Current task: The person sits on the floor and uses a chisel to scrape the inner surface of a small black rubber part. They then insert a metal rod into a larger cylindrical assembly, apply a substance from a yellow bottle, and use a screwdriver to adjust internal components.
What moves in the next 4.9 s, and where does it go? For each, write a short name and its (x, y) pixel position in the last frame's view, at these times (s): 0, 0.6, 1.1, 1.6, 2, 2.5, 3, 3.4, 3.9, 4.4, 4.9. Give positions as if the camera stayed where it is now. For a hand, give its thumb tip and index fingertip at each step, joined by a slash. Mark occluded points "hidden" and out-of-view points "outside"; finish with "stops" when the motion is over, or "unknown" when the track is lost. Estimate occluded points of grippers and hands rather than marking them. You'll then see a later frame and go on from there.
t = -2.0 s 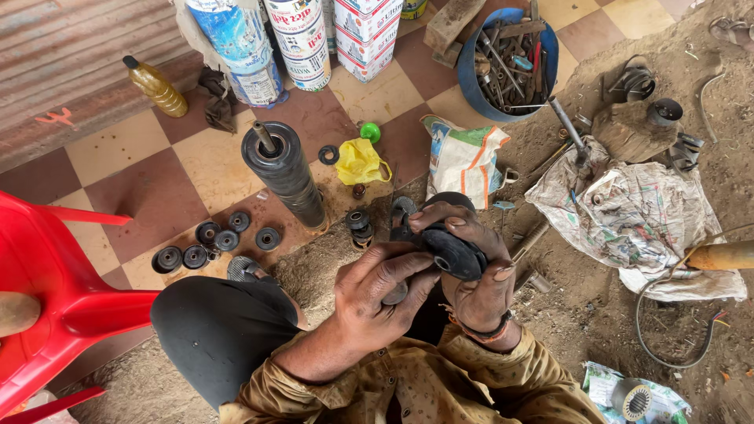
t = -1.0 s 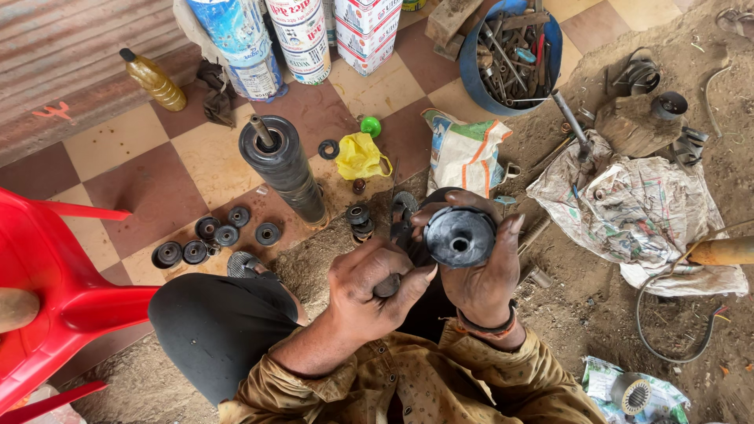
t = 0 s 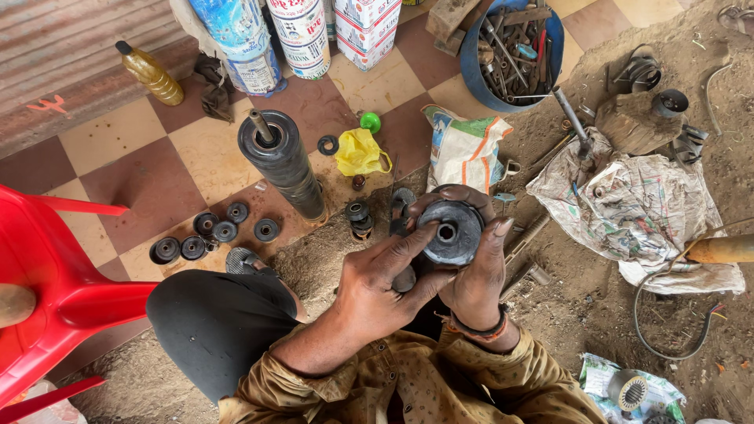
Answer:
black round impeller disc: (448, 233) (456, 243) (475, 246) (483, 264) (476, 267) (478, 258) (476, 271) (478, 260) (481, 262) (480, 258) (477, 272)
metal file with wrapped handle: (403, 278) (348, 311) (426, 281) (447, 293) (446, 299) (447, 299) (447, 299) (446, 297) (448, 299) (446, 293) (446, 292)
left hand: (448, 281)/(433, 226) (386, 302)/(376, 267) (367, 402)/(379, 393) (430, 402)/(433, 405) (438, 411)/(446, 414) (446, 418)/(448, 418) (444, 407)/(448, 407) (436, 414)/(443, 413) (435, 409)/(445, 407) (443, 406)/(445, 410) (435, 397)/(440, 405)
right hand: (509, 227)/(447, 198) (521, 241)/(451, 208) (481, 265)/(489, 223) (470, 293)/(496, 249) (463, 295)/(495, 250) (463, 279)/(491, 239) (465, 293)/(491, 255) (463, 286)/(490, 235) (483, 271)/(497, 237) (466, 285)/(490, 238) (459, 299)/(487, 240)

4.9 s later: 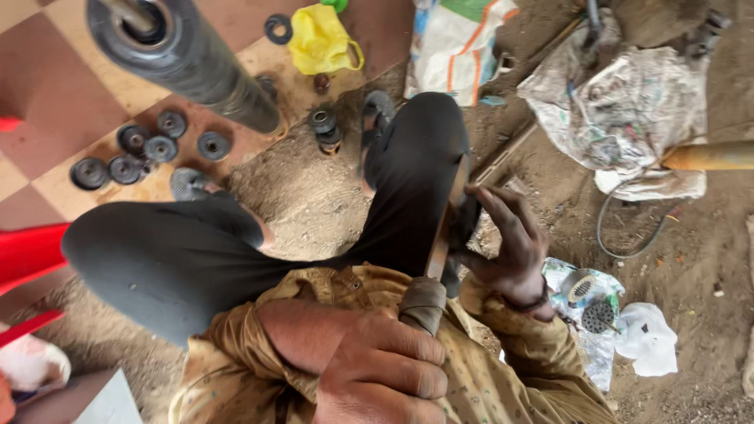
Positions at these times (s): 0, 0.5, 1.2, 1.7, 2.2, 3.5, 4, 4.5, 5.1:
black round impeller disc: (467, 219) (469, 193) (470, 202) (472, 185) (469, 222) (470, 196) (478, 186) (469, 211) (468, 199)
left hand: (419, 421)/(423, 406) outside/(427, 407) (422, 421)/(417, 407) (428, 417)/(423, 401) (429, 419)/(429, 407) (425, 420)/(418, 407) (421, 415)/(425, 401) (419, 423)/(425, 407) outside/(439, 413)
right hand: (442, 248)/(482, 182) (453, 224)/(485, 173) (448, 229)/(486, 169) (456, 220)/(489, 162) (451, 242)/(484, 178) (458, 211)/(481, 171) (465, 216)/(490, 164) (457, 231)/(480, 197) (468, 232)/(470, 175)

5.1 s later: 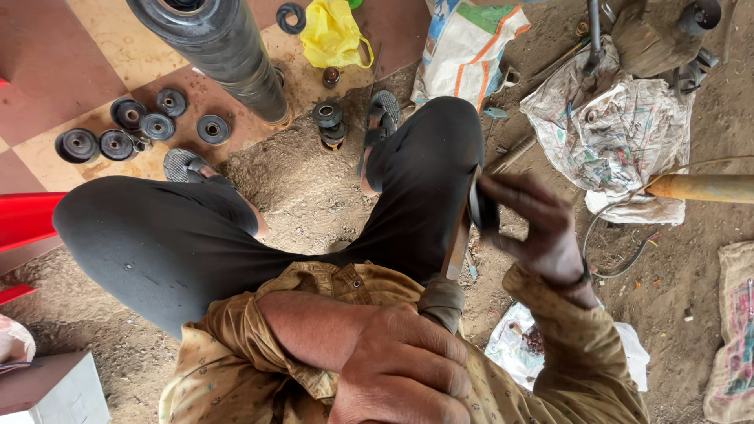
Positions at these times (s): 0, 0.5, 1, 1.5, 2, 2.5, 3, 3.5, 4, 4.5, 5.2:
black round impeller disc: (482, 205) (481, 177) (483, 254) (480, 195) (482, 195) (483, 198) (479, 199) (478, 218) (478, 218) (497, 192) (483, 196)
metal file with wrapped handle: (451, 272) (454, 271) (454, 270) (451, 270) (455, 266) (443, 267) (436, 267) (435, 266) (442, 267) (454, 267) (439, 262)
left hand: outside/(452, 416) outside/(443, 414) outside/(429, 412) outside/(420, 413) outside outside/(426, 419) outside outside/(433, 418) outside/(426, 412) outside/(432, 423) outside/(438, 419)
right hand: (478, 238)/(486, 181) (468, 216)/(480, 167) (492, 293)/(483, 226) (482, 230)/(487, 179) (481, 227)/(485, 169) (490, 227)/(482, 181) (479, 235)/(484, 178) (474, 248)/(481, 194) (482, 245)/(490, 193) (500, 227)/(503, 180) (492, 205)/(492, 178)

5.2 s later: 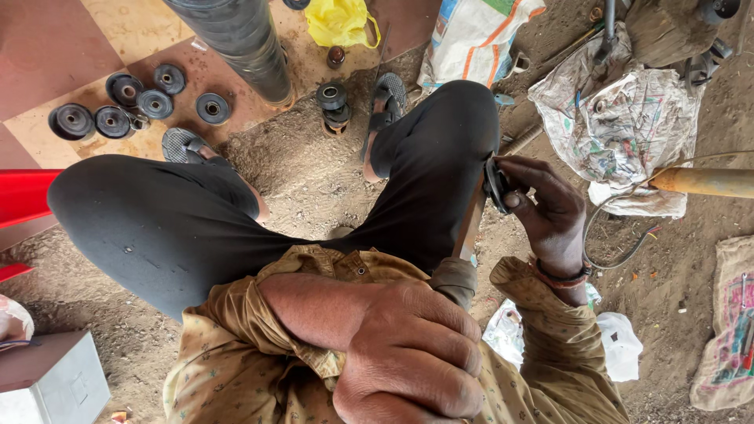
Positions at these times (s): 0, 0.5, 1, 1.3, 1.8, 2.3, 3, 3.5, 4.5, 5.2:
black round impeller disc: (496, 185) (496, 185) (503, 170) (515, 168) (508, 168) (504, 171) (560, 171) (588, 208) (503, 200) (553, 171)
metal file with wrapped handle: (462, 253) (454, 253) (477, 271) (498, 271) (495, 257) (474, 257) (466, 283) (453, 188) (435, 120) (392, 72)
left hand: outside/(458, 413) outside/(454, 412) outside/(449, 418) outside/(435, 406) outside/(447, 409) outside/(453, 412) (434, 421)/(412, 402) (462, 339)/(442, 304) (440, 213)/(432, 201) (422, 70)/(418, 73)
right hand: (505, 194)/(506, 166) (499, 214)/(502, 166) (499, 198)/(504, 154) (500, 189)/(507, 147) (509, 192)/(511, 156) (506, 201)/(512, 159) (598, 175)/(545, 156) (565, 212)/(513, 169) (484, 224)/(483, 203) (398, 313)/(397, 308)

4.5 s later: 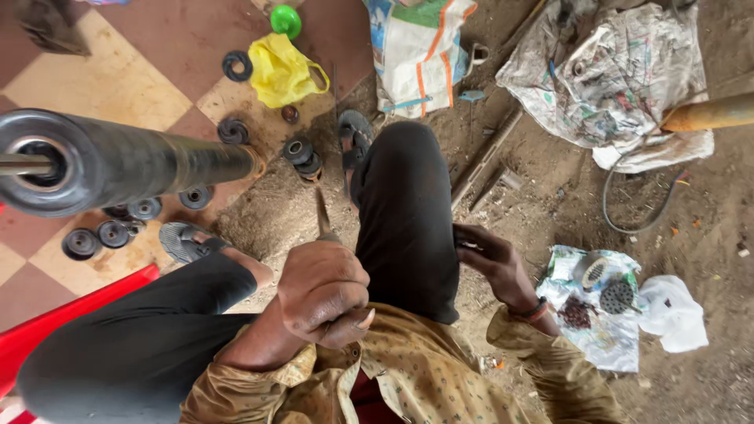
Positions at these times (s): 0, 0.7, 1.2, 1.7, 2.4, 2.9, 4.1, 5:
black round impeller disc: (461, 239) (499, 201) (502, 156) (510, 125) hidden hidden (397, 209) (105, 211)
metal file with wrapped handle: (325, 230) (303, 153) (365, 37) (381, 33) (296, 49) stops
left hand: (370, 301)/(357, 294) (302, 182)/(317, 167) outside (412, 112)/(401, 106) (393, 94)/(388, 86) (378, 102)/(371, 100) (345, 238)/(302, 208) outside
right hand: (466, 248)/(463, 223) (418, 342)/(418, 335) (428, 239)/(441, 220) (421, 228)/(428, 236) (420, 206)/(416, 216) (444, 199)/(422, 194) (484, 181)/(373, 129) (360, 128)/(306, 119)

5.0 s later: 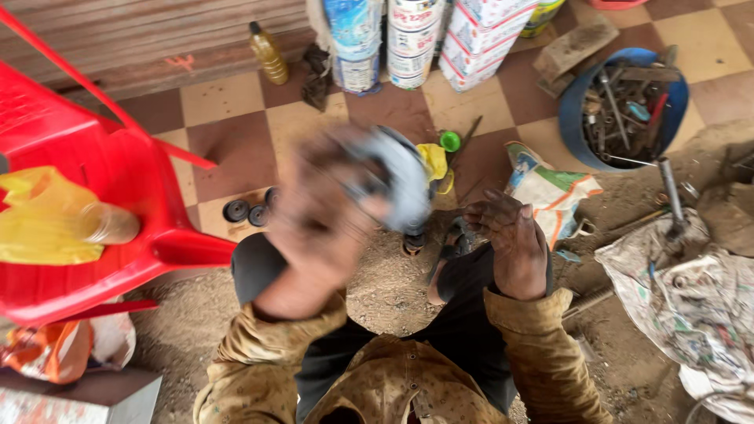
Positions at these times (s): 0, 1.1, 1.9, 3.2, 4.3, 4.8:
black round impeller disc: (386, 179) (340, 111) (371, 134) (381, 136) (372, 142) (379, 149)
left hand: (399, 212)/(387, 179) (365, 124)/(338, 115) (394, 144)/(367, 125) (378, 143)/(380, 119) (378, 158)/(382, 128) (383, 162)/(387, 135)
right hand: (530, 207)/(489, 191) (459, 209)/(448, 206) (458, 210)/(446, 207) (454, 214)/(444, 210) (367, 190)/(436, 117) (371, 188)/(442, 118)

